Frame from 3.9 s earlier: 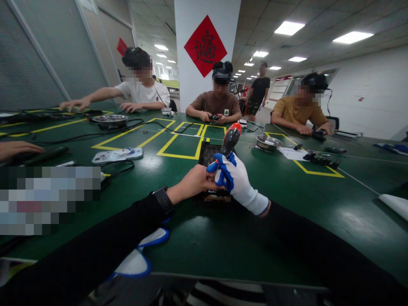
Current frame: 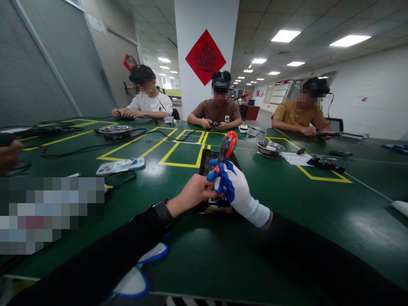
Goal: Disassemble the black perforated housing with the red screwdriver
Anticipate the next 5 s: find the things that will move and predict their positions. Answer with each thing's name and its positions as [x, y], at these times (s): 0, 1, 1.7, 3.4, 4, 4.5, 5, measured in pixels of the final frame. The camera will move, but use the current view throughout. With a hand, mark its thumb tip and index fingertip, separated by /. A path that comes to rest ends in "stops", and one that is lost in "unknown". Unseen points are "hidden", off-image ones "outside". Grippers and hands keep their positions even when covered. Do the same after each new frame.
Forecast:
right hand: [224, 163]/[215, 163] [223, 163]/[216, 165] [219, 166]/[217, 167] [219, 166]/[219, 167] [222, 166]/[218, 166] [219, 166]/[220, 170] [222, 166]/[213, 164]

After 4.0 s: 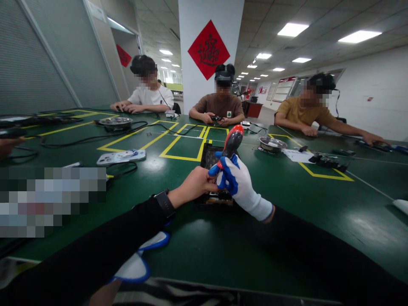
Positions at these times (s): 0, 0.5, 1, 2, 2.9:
red and black screwdriver: [227, 153] [230, 153] [226, 152] [263, 186] [254, 189]
left hand: [219, 188]/[208, 188] [220, 188]/[208, 189] [221, 188]/[209, 189] [209, 168]/[210, 166] [201, 172]/[207, 163]
right hand: [224, 157]/[220, 158] [221, 157]/[222, 162] [225, 157]/[216, 156] [260, 177]/[249, 173] [263, 164]/[257, 152]

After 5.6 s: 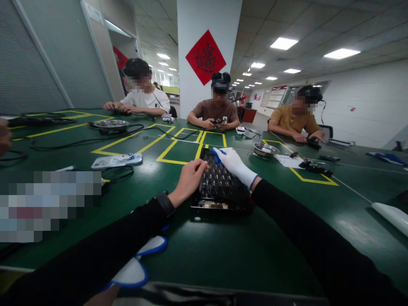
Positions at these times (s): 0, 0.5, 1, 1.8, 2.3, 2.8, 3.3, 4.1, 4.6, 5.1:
left hand: [207, 164]/[209, 170] [211, 176]/[211, 175] [215, 178]/[215, 176] [213, 178]/[212, 178] [214, 176]/[212, 176] [214, 176]/[212, 177] [214, 174]/[213, 180] [213, 175]/[213, 181] [216, 174]/[219, 190] [220, 181]/[220, 197]
right hand: [214, 149]/[218, 161] [216, 172]/[215, 174] [216, 174]/[218, 176] [219, 175]/[217, 174] [219, 174]/[218, 174] [218, 174]/[216, 173] [225, 194]/[224, 194] [223, 196]/[225, 197] stops

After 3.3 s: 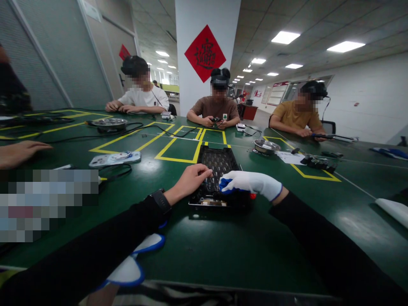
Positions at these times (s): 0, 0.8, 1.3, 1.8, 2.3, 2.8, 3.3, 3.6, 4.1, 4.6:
red and black screwdriver: [252, 195] [252, 195] [252, 195] [252, 195] [252, 195] [250, 189] [270, 146] [252, 148] [245, 156] [244, 157]
left hand: [212, 171]/[211, 178] [211, 172]/[211, 179] [214, 171]/[217, 187] [217, 178]/[218, 194] [218, 178]/[219, 194] [218, 178]/[221, 194] [222, 159]/[225, 165] [230, 175]/[228, 180] [229, 187]/[225, 190] [229, 190]/[226, 192]
right hand: [223, 191]/[223, 192] [221, 193]/[224, 194] [222, 192]/[223, 194] [221, 194]/[224, 195] [229, 165]/[224, 167] [250, 182]/[240, 178] [260, 155]/[259, 149] [244, 156]/[240, 156] [238, 160]/[238, 160] [236, 161]/[236, 164]

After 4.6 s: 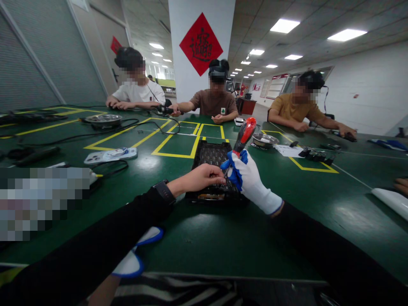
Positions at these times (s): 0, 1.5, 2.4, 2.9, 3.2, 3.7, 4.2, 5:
right hand: [233, 153]/[233, 157] [234, 152]/[234, 156] [235, 153]/[233, 154] [235, 152]/[234, 156] [240, 151]/[230, 152] [237, 151]/[231, 152] [234, 154]/[233, 155] [241, 151]/[231, 151]

